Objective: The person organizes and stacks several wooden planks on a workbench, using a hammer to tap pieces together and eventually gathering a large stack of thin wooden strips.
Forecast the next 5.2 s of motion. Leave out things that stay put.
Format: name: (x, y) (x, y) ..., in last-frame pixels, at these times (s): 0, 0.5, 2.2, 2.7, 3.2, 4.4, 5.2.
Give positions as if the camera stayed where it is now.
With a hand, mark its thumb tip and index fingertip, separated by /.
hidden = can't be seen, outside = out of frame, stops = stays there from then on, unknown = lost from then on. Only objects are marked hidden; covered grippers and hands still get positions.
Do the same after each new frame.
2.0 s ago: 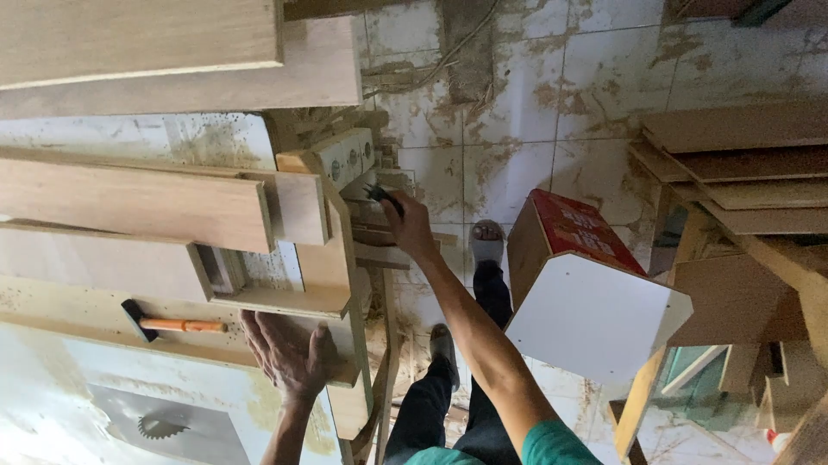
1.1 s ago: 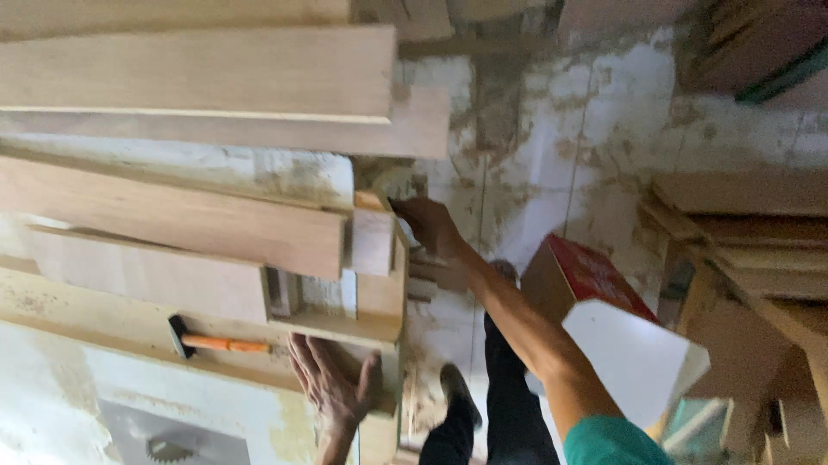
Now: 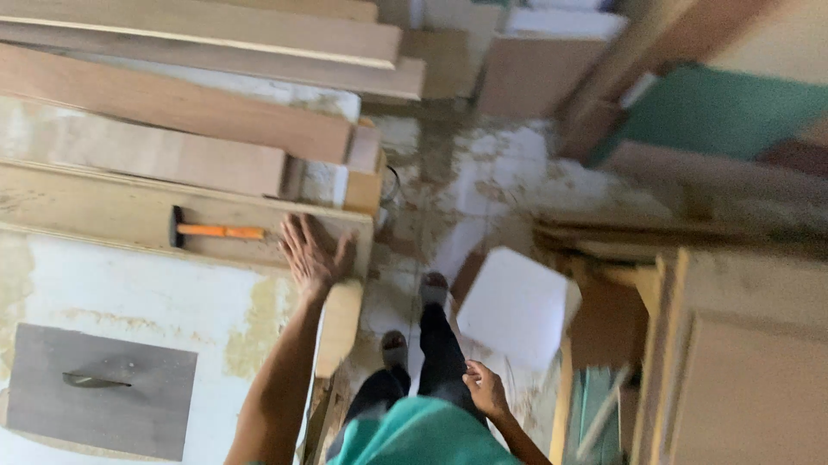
long wide wood-grain strip: hidden hidden hidden outside outside outside (173, 399)
left hand: (350, 235)/(300, 213) (349, 352)/(347, 347) (464, 441)/(444, 426) outside outside outside (229, 393)/(181, 394)
right hand: (465, 376)/(464, 362) (406, 313)/(406, 304) outside outside (292, 461)/outside (308, 349)/(296, 337) (305, 364)/(295, 349)

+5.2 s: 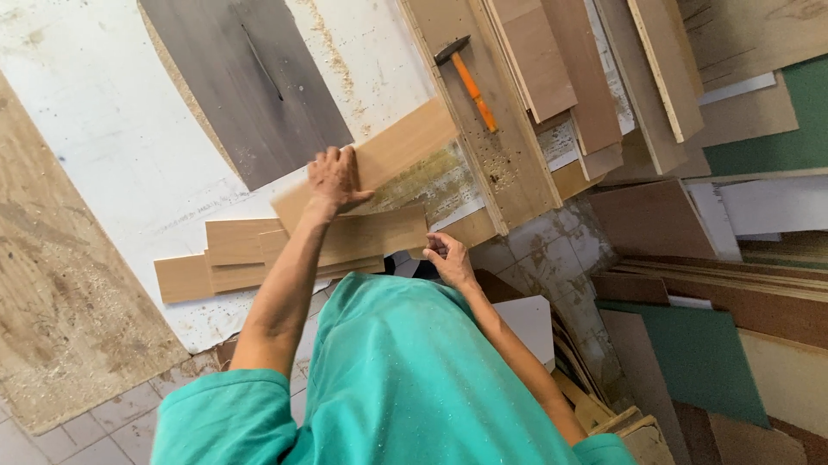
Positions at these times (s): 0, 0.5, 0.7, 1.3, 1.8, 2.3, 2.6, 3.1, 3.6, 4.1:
long wide wood-grain strip: (369, 161) (359, 148) stops
short wide wood-grain strip: (349, 236) (342, 224) (337, 225) (334, 229) (376, 189) (402, 224) (412, 218) (390, 195) (386, 186) (388, 187)
narrow light wood-grain strip: hidden hidden hidden hidden (287, 244) (287, 244) (291, 246) (254, 288) (235, 333) (297, 285)
left hand: (371, 198)/(353, 157) (367, 171)/(369, 146) (360, 191)/(351, 162) (283, 292)/(270, 224) (346, 270)/(316, 245) (393, 228)/(391, 208) (343, 251)/(318, 210) (253, 325)/(239, 275) (247, 362)/(223, 309) (311, 318)/(296, 265)
right hand: (425, 252)/(428, 236) (428, 261)/(431, 247) (427, 258)/(431, 239) (424, 222)/(425, 224) (471, 224)/(473, 217) (430, 226)/(441, 218) (436, 213)/(438, 213) (412, 205)/(411, 205) (411, 193)/(413, 198) (413, 211)/(411, 216)

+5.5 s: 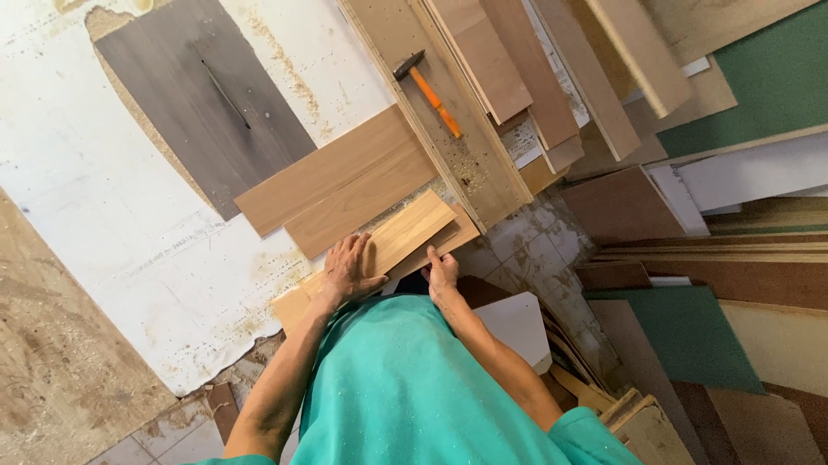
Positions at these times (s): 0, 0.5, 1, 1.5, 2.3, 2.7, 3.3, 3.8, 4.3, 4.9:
narrow light wood-grain strip: (369, 257) (373, 234) (386, 232) (388, 229) (380, 230) (253, 251) (367, 264) (388, 238) (386, 228) (381, 224)
short narrow wood-grain strip: (420, 251) (405, 264) (456, 270) (499, 274) (496, 273) (498, 267) (540, 277) (537, 283) (530, 267) (530, 258)
long narrow wood-grain strip: hidden (418, 273) (488, 280) (518, 293) (513, 293) (511, 287) (550, 302) (557, 308) (549, 291) (545, 283)
left hand: (383, 283)/(369, 236) (376, 269)/(363, 230) (385, 267)/(377, 237) (389, 264)/(383, 233) (385, 258)/(360, 217) (272, 250)/(272, 253) (377, 267)/(380, 274) (404, 255)/(407, 270) (384, 262)/(389, 231) (411, 238)/(402, 200)
right hand: (429, 250)/(432, 253) (448, 259)/(450, 261) (525, 268)/(529, 268) (561, 284)/(567, 285) (557, 273)/(563, 276) (561, 268)/(567, 271) (598, 293)/(608, 299) (601, 299)/(611, 304) (595, 280)/(601, 287) (592, 271)/(597, 275)

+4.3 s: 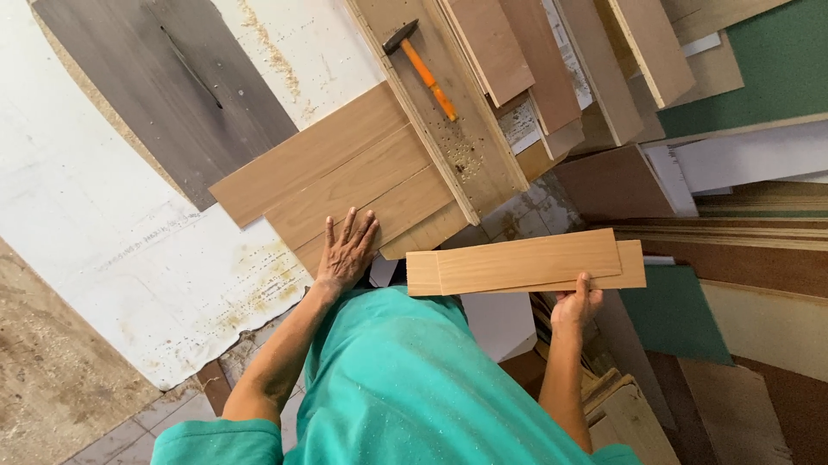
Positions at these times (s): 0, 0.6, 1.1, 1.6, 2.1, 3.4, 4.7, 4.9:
long wide wood-grain strip: (307, 152) (307, 152) (307, 152) (307, 152) (303, 152) (297, 135) (263, 78) (255, 66)
short wide wood-grain strip: (347, 186) (347, 186) (342, 177) (339, 179) (341, 177) (335, 163) (299, 110) (292, 98)
narrow light wood-grain strip: (375, 220) (371, 218) (369, 215) (366, 219) (369, 216) (362, 205) (330, 154) (323, 143)
short narrow wood-grain strip: (524, 261) (524, 255) (521, 238) (504, 103) (471, 88) stops
long narrow wood-grain strip: (541, 285) (538, 279) (534, 261) (492, 117) (458, 98) stops
left hand: (373, 253)/(378, 221) (402, 230)/(393, 189) (398, 215)/(379, 174) (388, 196)/(364, 156) (377, 185)/(358, 153) (377, 198)/(357, 142) (340, 149)/(320, 90) (333, 137)/(313, 78)
right hand: (587, 273)/(592, 279) (585, 264)/(590, 268) (585, 243)/(588, 248) (527, 167)/(520, 169) (406, 216)/(412, 190) (388, 212)/(384, 169) (354, 162)/(348, 114) (345, 151)/(340, 101)

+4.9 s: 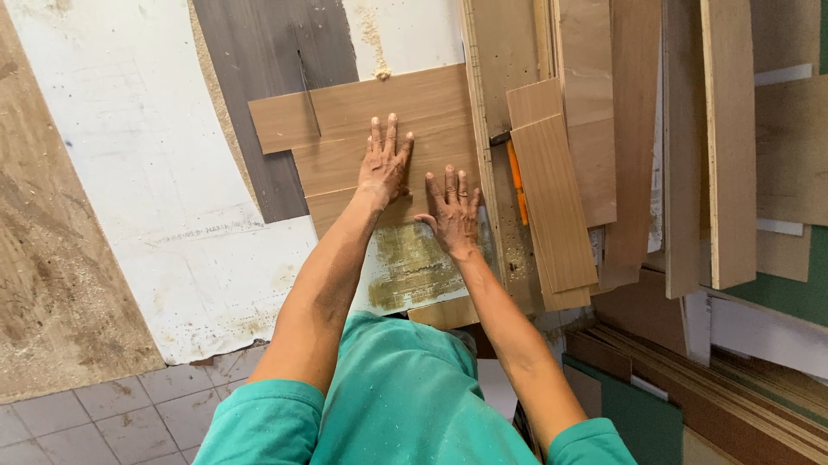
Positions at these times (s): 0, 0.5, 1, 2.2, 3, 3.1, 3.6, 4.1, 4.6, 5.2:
long wide wood-grain strip: (362, 108) (354, 68) (373, 20) outside outside outside outside outside outside (124, 181)
short wide wood-grain strip: (384, 151) (377, 119) (391, 87) outside outside outside hidden hidden hidden hidden
narrow light wood-grain strip: (396, 200) (391, 170) (399, 139) (377, 12) outside outside outside hidden hidden hidden
left hand: (407, 195)/(410, 136) (399, 166)/(404, 105) (400, 136)/(400, 67) (371, 3)/outside outside outside outside outside outside (191, 236)/(158, 220)
right hand: (414, 216)/(428, 172) (408, 185)/(422, 140) (401, 157)/(417, 109) (376, 33)/outside (395, 81)/(418, 41) (395, 81)/(417, 39) (395, 76)/(419, 35) (396, 76)/(420, 35) (397, 75)/(420, 35) (394, 79)/(415, 41)

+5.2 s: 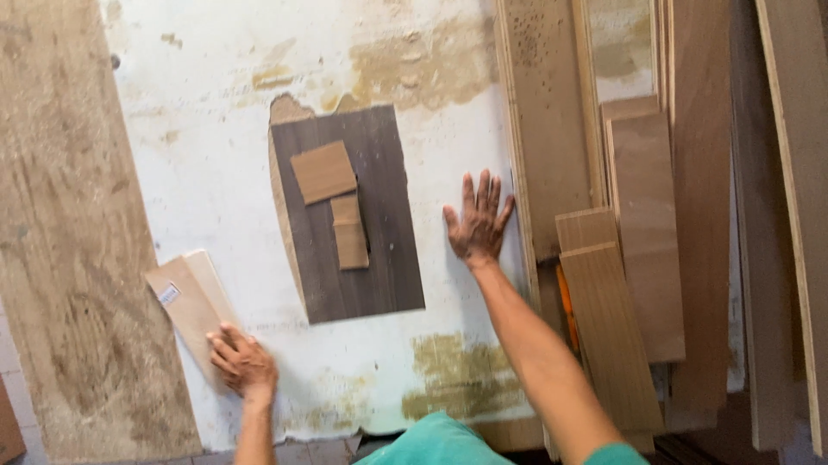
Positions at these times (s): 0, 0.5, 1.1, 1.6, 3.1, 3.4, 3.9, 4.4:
long wide wood-grain strip: (194, 316) (201, 401) outside stops
short narrow wood-grain strip: (611, 338) (611, 338) (533, 362) (460, 425) (469, 365) (434, 357) stops
long narrow wood-grain strip: hidden hidden (521, 346) (444, 406) (140, 412) (152, 396) (202, 446) (373, 417)
left hand: (245, 337)/(220, 323) (246, 389)/(195, 409) (339, 414)/(318, 396) (427, 437)/(440, 435) outside outside outside (273, 406)/(282, 408)
right hand: (444, 207)/(467, 174) (551, 323)/(606, 305) (518, 450)/(576, 411) outside/(514, 452) (445, 393)/(457, 387) (417, 371)/(422, 373) (456, 382)/(448, 383) (524, 442)/(511, 412)

